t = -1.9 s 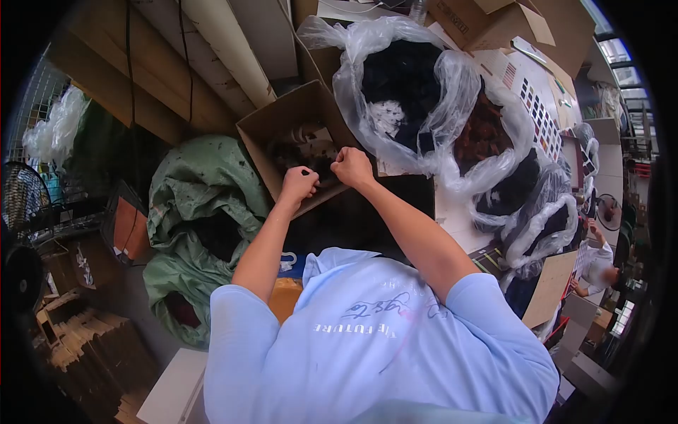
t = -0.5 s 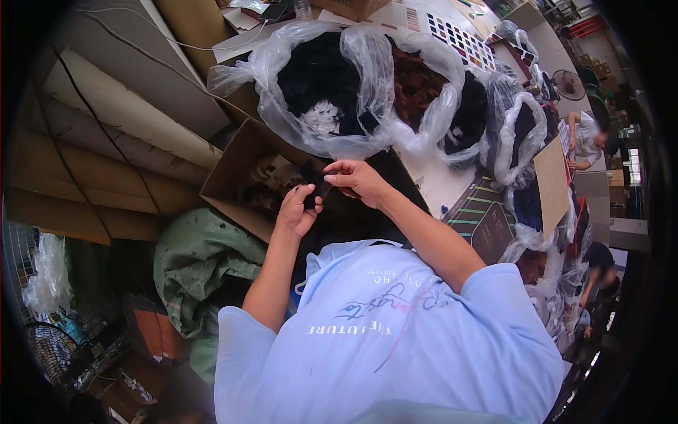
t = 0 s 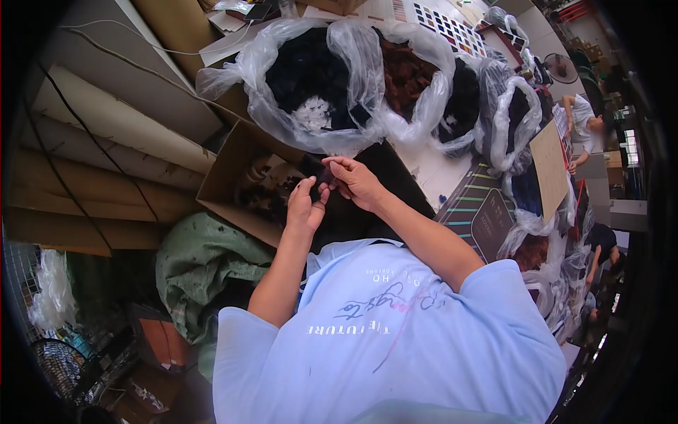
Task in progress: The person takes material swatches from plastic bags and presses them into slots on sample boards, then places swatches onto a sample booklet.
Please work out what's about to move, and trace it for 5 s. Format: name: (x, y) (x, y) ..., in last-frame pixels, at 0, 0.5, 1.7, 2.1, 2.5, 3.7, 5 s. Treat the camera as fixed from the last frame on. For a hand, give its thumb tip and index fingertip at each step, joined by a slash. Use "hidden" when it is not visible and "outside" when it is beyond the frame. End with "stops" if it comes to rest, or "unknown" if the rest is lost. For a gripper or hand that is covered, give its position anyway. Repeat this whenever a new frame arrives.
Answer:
black fur swatch: (316, 191) (311, 190) (266, 185) (284, 193) (288, 187) (477, 225) (493, 222)
dark purple fur swatch: (325, 175) (330, 181) (326, 169) (303, 186) (323, 182) (480, 224) (498, 242)
left hand: (312, 177)/(311, 178) (324, 185)/(322, 180) (266, 181)/(266, 183) (284, 193)/(282, 192) (282, 194)/(279, 191) (471, 229)/(477, 225) (494, 215)/(492, 214)
right hand: (332, 162)/(325, 163) (333, 180)/(337, 179) (326, 173)/(328, 171) (309, 184)/(312, 183) (335, 185)/(331, 179) (480, 232)/(481, 231) (499, 245)/(499, 245)

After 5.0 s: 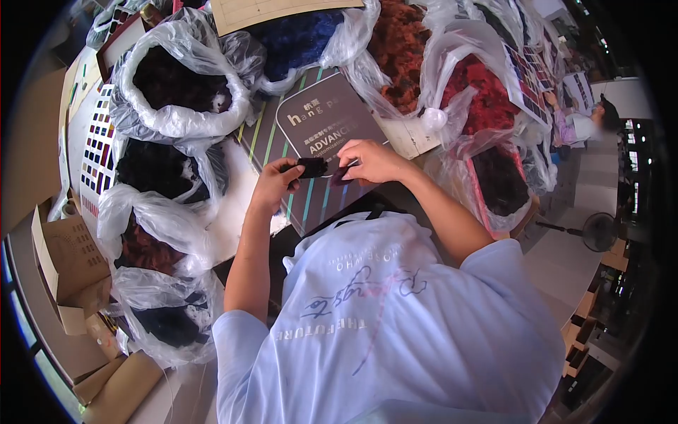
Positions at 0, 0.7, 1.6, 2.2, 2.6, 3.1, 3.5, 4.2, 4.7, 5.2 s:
black fur swatch: (311, 167) (317, 191) (300, 183) (313, 180) stops
dark purple fur swatch: (341, 175) (359, 167) (362, 145) (364, 145) (356, 151) (363, 172) (362, 140) (366, 124) (368, 131) (385, 102)
left hand: (301, 165)/(298, 167) (312, 180)/(314, 176) (295, 187)/(294, 179) (306, 183)/(301, 180) stops
right hand: (346, 176)/(347, 169) (364, 164)/(362, 163) (364, 144)/(369, 145) (368, 142)/(369, 143) (361, 147)/(359, 149) (363, 171)/(367, 165) (366, 138)/(366, 142) (372, 121)/(370, 127) (372, 127)/(375, 130) (392, 98)/(386, 81)

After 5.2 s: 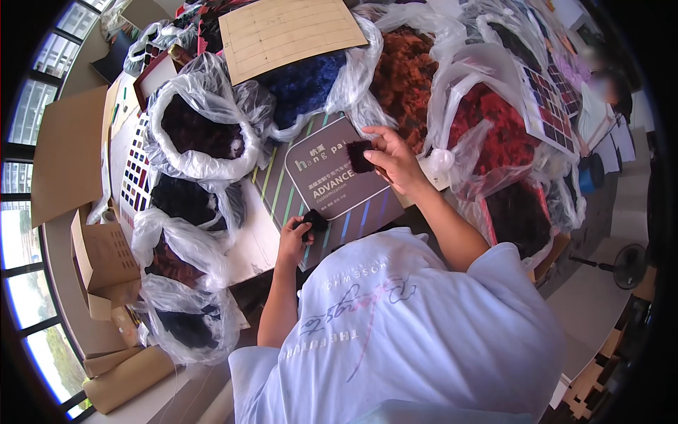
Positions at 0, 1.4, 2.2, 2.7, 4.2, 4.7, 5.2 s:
white sample board with swatch slots: outside outside outside outside (314, 98) (341, 198) (341, 198)
black fur swatch: (315, 222) (314, 221) (314, 222) (314, 220) (241, 165) (294, 281) (304, 189)
dark purple fur swatch: (361, 157) (348, 301) (323, 172) (352, 151) (405, 97) (428, 185) (323, 179)
left hand: (309, 223)/(306, 221) (309, 223)/(305, 220) (310, 223)/(307, 221) (310, 223)/(307, 219) (238, 174)/(236, 172) (294, 283)/(291, 280) (299, 192)/(297, 183)
right hand: (367, 153)/(364, 135) (349, 294)/(358, 352) (338, 174)/(335, 107) (359, 149)/(354, 140) (408, 96)/(406, 94) (432, 183)/(431, 179) (326, 174)/(325, 168)

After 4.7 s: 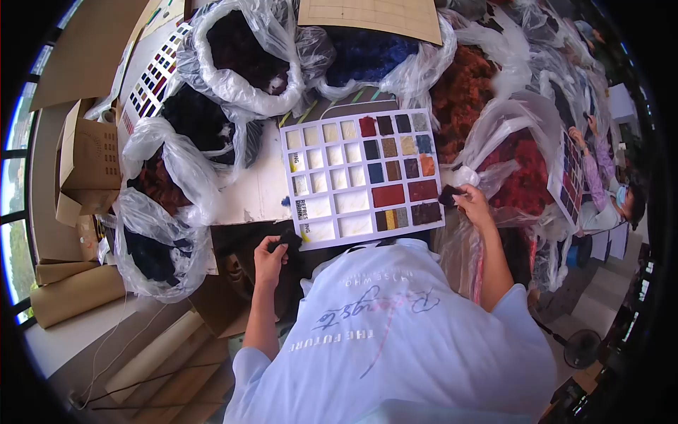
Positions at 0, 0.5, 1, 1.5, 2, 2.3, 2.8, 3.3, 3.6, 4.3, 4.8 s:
black fur swatch: (288, 242) (330, 153) stops
dark purple fur swatch: (449, 196) (352, 151) stops
dark navy fur swatch: hidden hidden hidden hidden (308, 138) (309, 139) (323, 142) (330, 138) (332, 139) (332, 135) (328, 133)
reddish brown fur swatch: hidden hidden hidden hidden hidden (359, 143) (348, 132) (346, 136) (346, 136) (344, 132) (346, 129)
left hand: (286, 244)/(285, 240) (325, 154)/(326, 145) (334, 156)/(331, 155) (331, 159)/(331, 160) (322, 136)/(317, 135) (317, 138)/(317, 137) (328, 130)/(322, 126) (329, 130)/(328, 125) (328, 138)/(333, 130) (331, 146)/(334, 136) (330, 165)/(329, 162)
right hand: (454, 196)/(453, 192) (357, 147)/(358, 141) (359, 155)/(358, 153) (362, 165)/(361, 164) (363, 131)/(361, 133) (360, 139)/(357, 129) (347, 130)/(344, 124) (351, 129)/(350, 130) (354, 131)/(352, 129) (347, 149)/(346, 141) (450, 188)/(450, 185)

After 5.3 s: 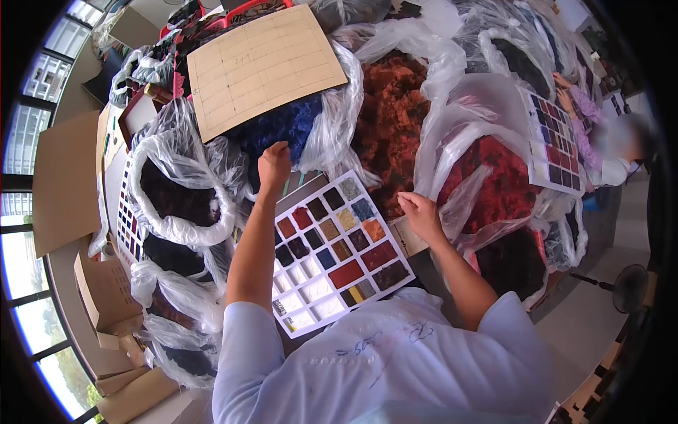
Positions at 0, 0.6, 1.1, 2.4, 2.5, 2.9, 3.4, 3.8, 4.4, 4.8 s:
blue fur swatch: hidden (272, 152) (254, 205) (264, 386) (277, 370) (272, 373) (264, 349) (286, 280) (297, 272) (298, 270)
rust orange fur swatch: hidden hidden hidden (280, 363) (279, 371) (275, 377) (284, 327) (323, 262) (308, 267) (310, 263)
left hand: (287, 147)/(287, 144) (280, 152)/(273, 146) (253, 211)/(241, 209) (262, 398)/(261, 395) (275, 382)/(275, 380) (275, 385)/(273, 381) (262, 362)/(253, 356) (278, 294)/(272, 283) (291, 284)/(292, 276) (295, 283)/(297, 279)
right hand: (403, 199)/(401, 194) (373, 147)/(379, 141) (362, 150)/(365, 151) (277, 365)/(279, 362) (274, 372)/(274, 369) (274, 376)/(272, 378) (288, 330)/(282, 328) (324, 265)/(325, 264) (313, 269)/(310, 264) (311, 274)/(313, 268)

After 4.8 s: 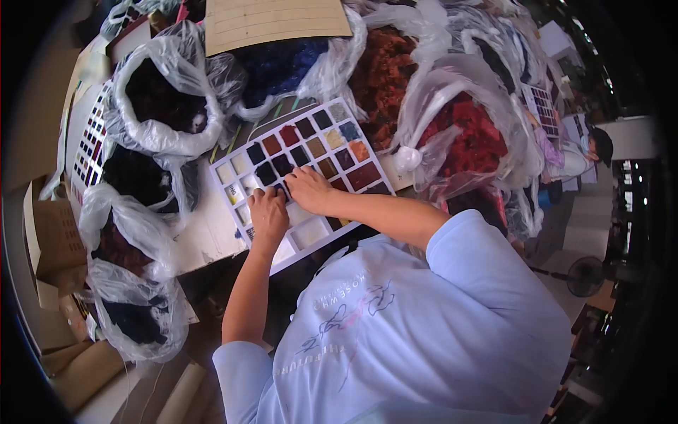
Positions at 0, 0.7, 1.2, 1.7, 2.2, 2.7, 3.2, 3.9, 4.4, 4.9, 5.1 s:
large red fur swatch: hidden hidden (456, 113) (409, 132) (407, 154) (323, 167) (285, 212) (308, 211) (304, 211) (297, 210) (297, 210)
large dark brown fur swatch: hidden hidden hidden hidden (470, 210) (477, 217) (332, 226) (307, 236) (302, 238) (300, 240) (311, 233)
left hand: (280, 199)/(281, 196) (409, 169)/(408, 161) (487, 130)/(479, 123) (450, 134)/(444, 132) (446, 153)/(441, 152) (354, 160)/(348, 158) (283, 203)/(288, 195) (301, 214)/(309, 209) (292, 221)/(297, 212) (236, 223)/(229, 218) (240, 226)/(234, 222)
right hand: (296, 193)/(296, 189) (445, 200)/(442, 199) (497, 232)/(494, 233) (493, 205)/(492, 203) (498, 204)/(498, 209) (500, 204)/(497, 205) (351, 224)/(345, 218) (314, 239)/(309, 228) (309, 239)/(309, 233) (294, 243)/(288, 238) (330, 221)/(330, 224)

